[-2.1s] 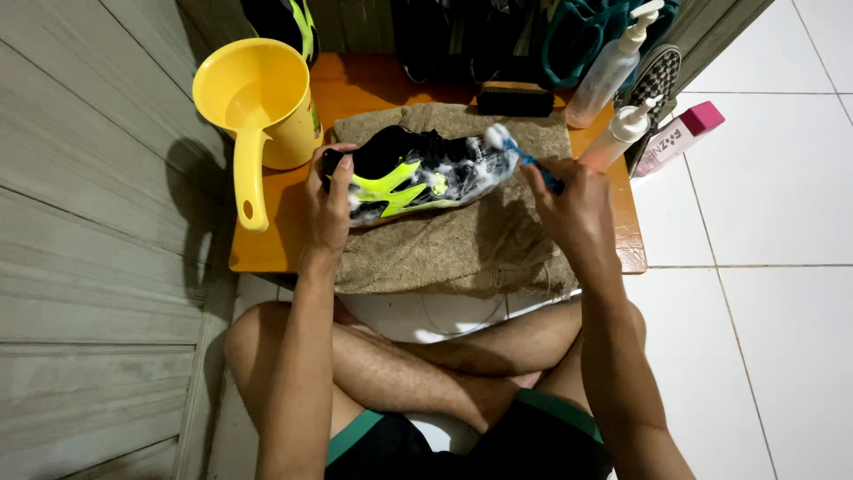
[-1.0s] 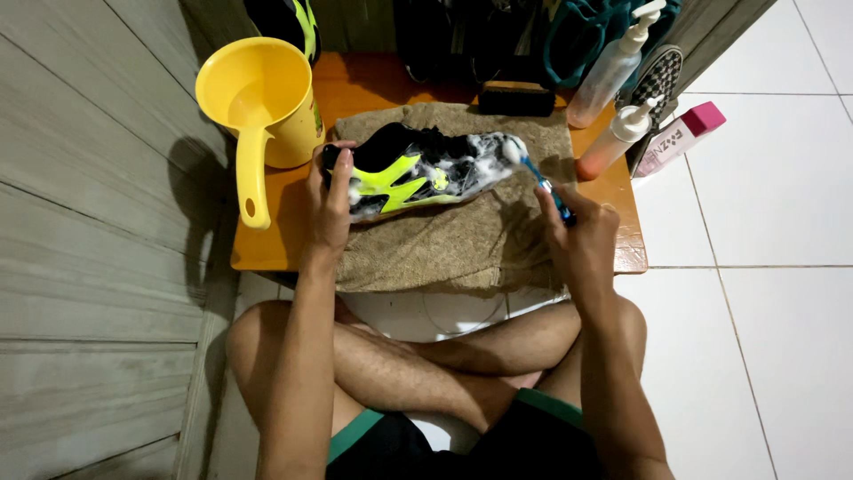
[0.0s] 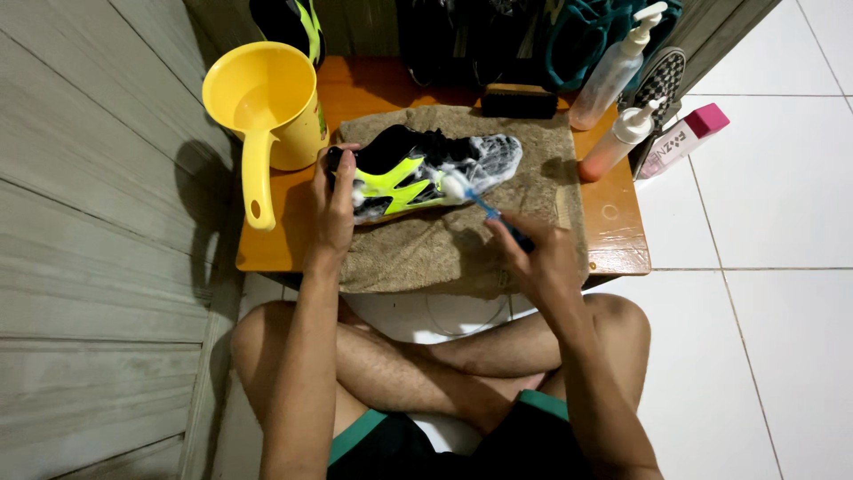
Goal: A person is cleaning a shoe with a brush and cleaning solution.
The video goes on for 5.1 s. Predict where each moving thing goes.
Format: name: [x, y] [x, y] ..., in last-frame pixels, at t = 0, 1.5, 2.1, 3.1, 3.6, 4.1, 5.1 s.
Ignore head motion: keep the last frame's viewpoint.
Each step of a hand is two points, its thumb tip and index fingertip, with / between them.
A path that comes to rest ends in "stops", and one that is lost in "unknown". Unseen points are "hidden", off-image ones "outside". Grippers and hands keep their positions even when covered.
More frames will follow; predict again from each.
blue toothbrush: [490, 212] [419, 213] [417, 214] [424, 216] [426, 216] [436, 213] [411, 211]
right hand: [486, 223]/[494, 219] [414, 228]/[420, 216] [433, 230]/[428, 218] [426, 230]/[428, 222] [432, 225]/[432, 224] [448, 214]/[446, 216] [411, 220]/[414, 216]

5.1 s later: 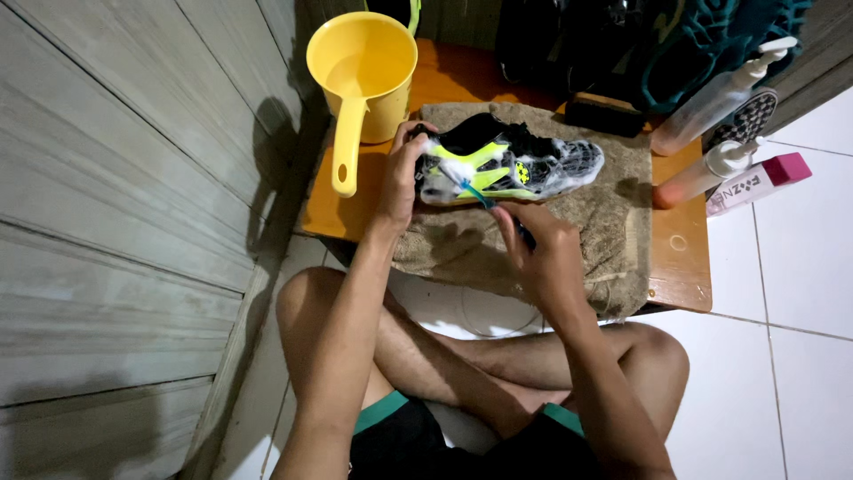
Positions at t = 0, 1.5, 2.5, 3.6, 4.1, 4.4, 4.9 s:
blue toothbrush: [489, 204] [515, 224] [546, 209] [561, 212] [531, 221] [562, 215] [569, 212]
right hand: [488, 213]/[491, 210] [523, 232]/[514, 233] [541, 222]/[539, 217] [549, 229]/[549, 222] [524, 233]/[529, 222] [554, 227]/[553, 220] [560, 222]/[557, 224]

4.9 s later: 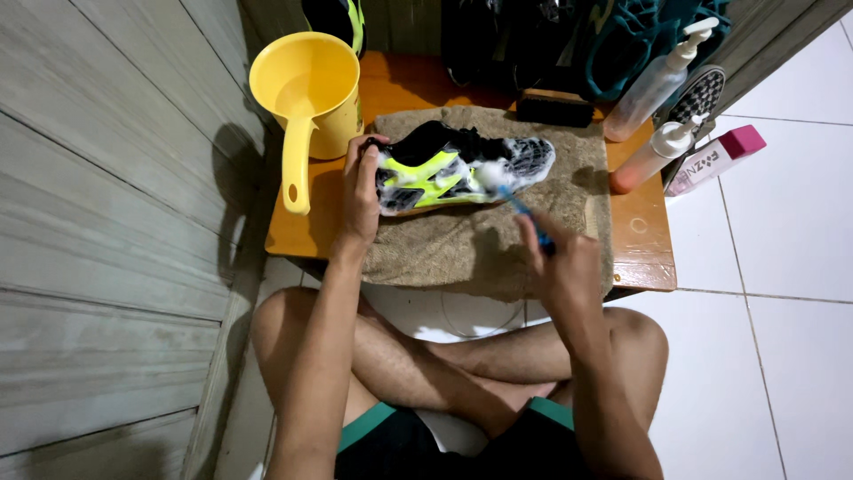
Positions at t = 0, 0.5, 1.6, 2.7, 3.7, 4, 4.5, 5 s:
blue toothbrush: [521, 209] [509, 214] [485, 207] [518, 211] [504, 213] [530, 206] [545, 201] [551, 206]
right hand: [511, 220]/[513, 221] [502, 227]/[504, 227] [488, 221]/[478, 222] [527, 222]/[523, 210] [502, 230]/[497, 213] [523, 222]/[523, 209] [535, 216]/[539, 211] [548, 216]/[550, 205]

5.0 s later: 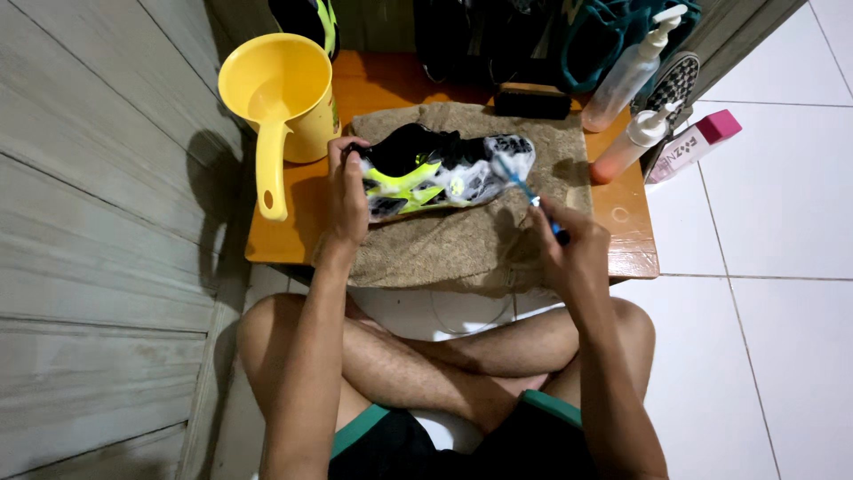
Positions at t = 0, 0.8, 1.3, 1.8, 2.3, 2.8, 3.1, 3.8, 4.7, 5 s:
blue toothbrush: [532, 197] [539, 160] [539, 186] [511, 207] [521, 203] [476, 203] [466, 206] [450, 208] [503, 199] [526, 188]
left hand: [354, 154]/[364, 148] [372, 159]/[369, 149] [364, 154]/[367, 147] [362, 150]/[366, 143] stops
right hand: [529, 208]/[532, 196] [532, 175]/[531, 165] [531, 204]/[537, 191] [510, 216]/[519, 202] [530, 210]/[530, 198] [476, 216]/[475, 201] [461, 226]/[461, 207] [454, 217]/[451, 203] [509, 208]/[507, 195] [522, 199]/[530, 195]

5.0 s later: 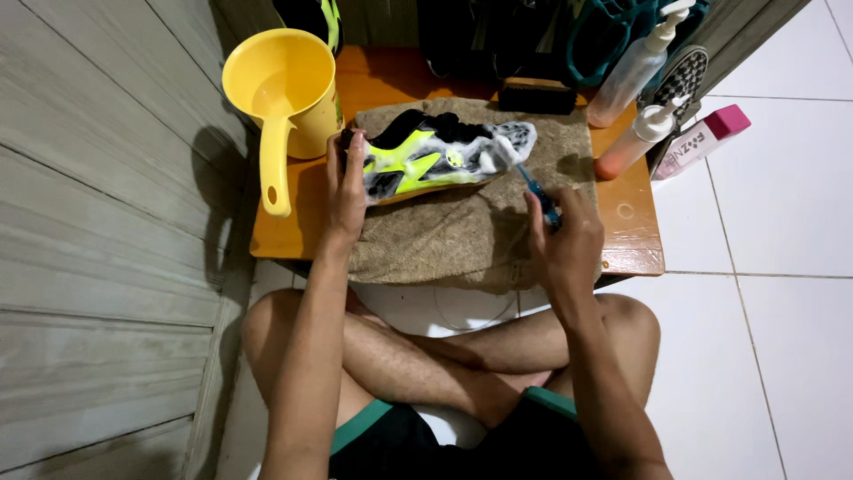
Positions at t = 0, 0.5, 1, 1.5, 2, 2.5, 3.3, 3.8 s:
blue toothbrush: [532, 184] [521, 195] [531, 185] [540, 187] [546, 176] [539, 156] [560, 154] [545, 175]
right hand: [528, 195]/[536, 191] [526, 202]/[525, 192] [528, 196]/[525, 192] [530, 200]/[531, 195] [533, 183]/[531, 183] [533, 166]/[528, 171] [557, 162]/[553, 168] [543, 183]/[541, 186]

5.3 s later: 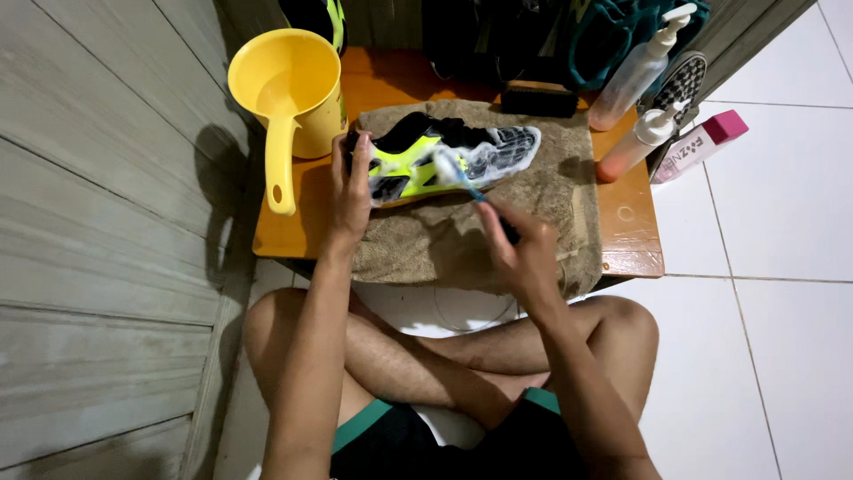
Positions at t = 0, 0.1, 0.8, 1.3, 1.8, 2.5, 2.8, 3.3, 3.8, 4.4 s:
blue toothbrush: [477, 196] [476, 193] [455, 206] [427, 205] [419, 208] [437, 195] [447, 196] [440, 207] [431, 206] [437, 213]
right hand: [486, 203]/[477, 205] [470, 210]/[467, 203] [458, 218]/[460, 206] [426, 213]/[428, 206] [419, 219]/[419, 208] [443, 208]/[448, 202] [453, 208]/[454, 197] [450, 218]/[449, 209] [440, 217]/[438, 208] [444, 225]/[448, 215]

